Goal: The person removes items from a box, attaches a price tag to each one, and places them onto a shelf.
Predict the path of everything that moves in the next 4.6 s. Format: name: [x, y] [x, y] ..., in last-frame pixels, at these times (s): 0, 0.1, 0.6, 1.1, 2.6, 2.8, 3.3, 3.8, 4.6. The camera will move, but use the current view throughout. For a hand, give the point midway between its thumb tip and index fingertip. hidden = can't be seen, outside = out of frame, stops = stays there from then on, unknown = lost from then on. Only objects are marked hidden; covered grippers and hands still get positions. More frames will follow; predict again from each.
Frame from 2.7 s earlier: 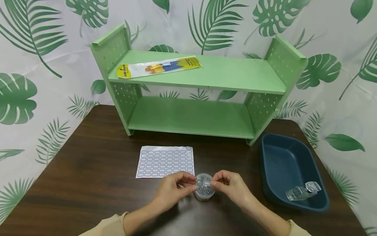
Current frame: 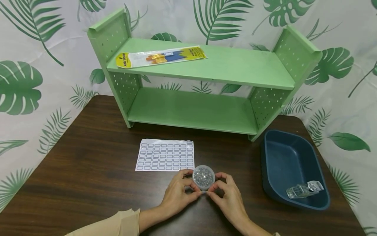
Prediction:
left hand: [201, 193] [200, 193] [200, 193] [200, 192] [185, 176] [167, 151] [114, 96] [120, 92] [120, 93]
right hand: [211, 193] [211, 193] [210, 192] [211, 192] [211, 179] [210, 178] [209, 178] stops

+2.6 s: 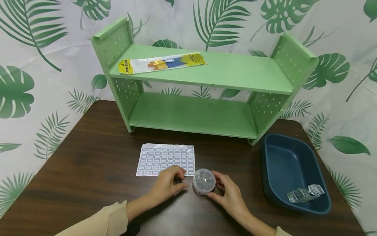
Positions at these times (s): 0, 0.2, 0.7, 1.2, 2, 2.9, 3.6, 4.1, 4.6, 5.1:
round clear container of metal pins: [204, 182] [204, 182] [202, 182] [202, 183] [203, 183] [207, 182] [224, 149] [252, 84] [243, 70] [237, 74]
small white price sticker: hidden hidden hidden hidden hidden hidden [222, 161] [249, 93] [240, 78] [236, 79]
left hand: [186, 180] [168, 155] [116, 101] [122, 97] stops
right hand: [211, 183] [211, 182] [210, 182] [208, 182] [208, 184] [211, 181] [230, 149] [259, 83] [251, 65] [246, 70]

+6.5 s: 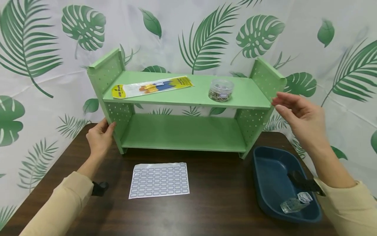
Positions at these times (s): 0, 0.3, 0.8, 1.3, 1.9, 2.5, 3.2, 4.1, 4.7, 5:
glass perfume bottle: [296, 203] [296, 203] [296, 203] [296, 203] [296, 203] [296, 203] [296, 203] [297, 198] [258, 174] [218, 169]
left hand: [114, 119] [114, 119] [112, 127] [117, 140] [185, 157] [274, 183] [305, 197] [303, 198] [259, 171] [221, 165]
right hand: [278, 101] [312, 129] [317, 165] [307, 175] stops

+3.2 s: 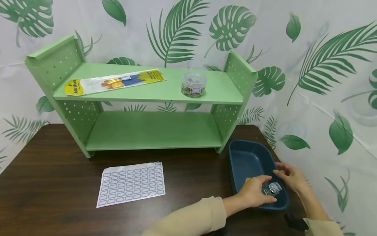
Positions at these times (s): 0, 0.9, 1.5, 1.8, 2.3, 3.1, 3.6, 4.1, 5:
glass perfume bottle: [269, 190] [269, 189] [233, 170] [194, 168] [184, 172] stops
left hand: [275, 188] [273, 188] [234, 167] [197, 164] [186, 169] [184, 169] [172, 166] [121, 162] [106, 171]
right hand: [277, 168] [277, 167] [276, 167] [277, 166] [277, 166] [277, 167] [277, 167] [288, 156] [165, 181]

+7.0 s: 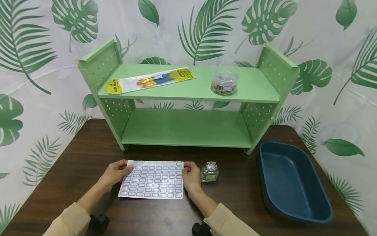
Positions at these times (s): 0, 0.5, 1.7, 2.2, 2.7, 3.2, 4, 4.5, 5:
white sheet of price labels: [153, 179] [150, 180] [148, 182] [148, 181] [148, 181] [148, 182] [144, 182] stops
small white price sticker: [180, 164] [178, 164] [176, 165] [176, 165] [176, 165] [176, 166] [176, 164] [177, 171] [186, 175]
left hand: [136, 167] [134, 169] [132, 169] [132, 169] [132, 169] [132, 171] [126, 171] [125, 171] [132, 164]
right hand: [185, 168] [183, 165] [180, 166] [180, 165] [181, 166] [180, 167] [180, 165] [181, 172] [192, 176]

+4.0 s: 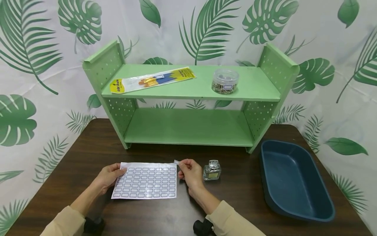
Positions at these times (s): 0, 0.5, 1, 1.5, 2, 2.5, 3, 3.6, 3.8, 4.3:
small white price sticker: [177, 163] [178, 169] [187, 173] [202, 175] [207, 180] [212, 182] [214, 179] [214, 178] stops
left hand: [129, 170] [128, 169] [135, 162] [184, 169] [206, 179] [211, 182] [212, 180] [212, 179] stops
right hand: [181, 163] [183, 170] [193, 174] [207, 176] [213, 181] [217, 182] [219, 178] [219, 177] stops

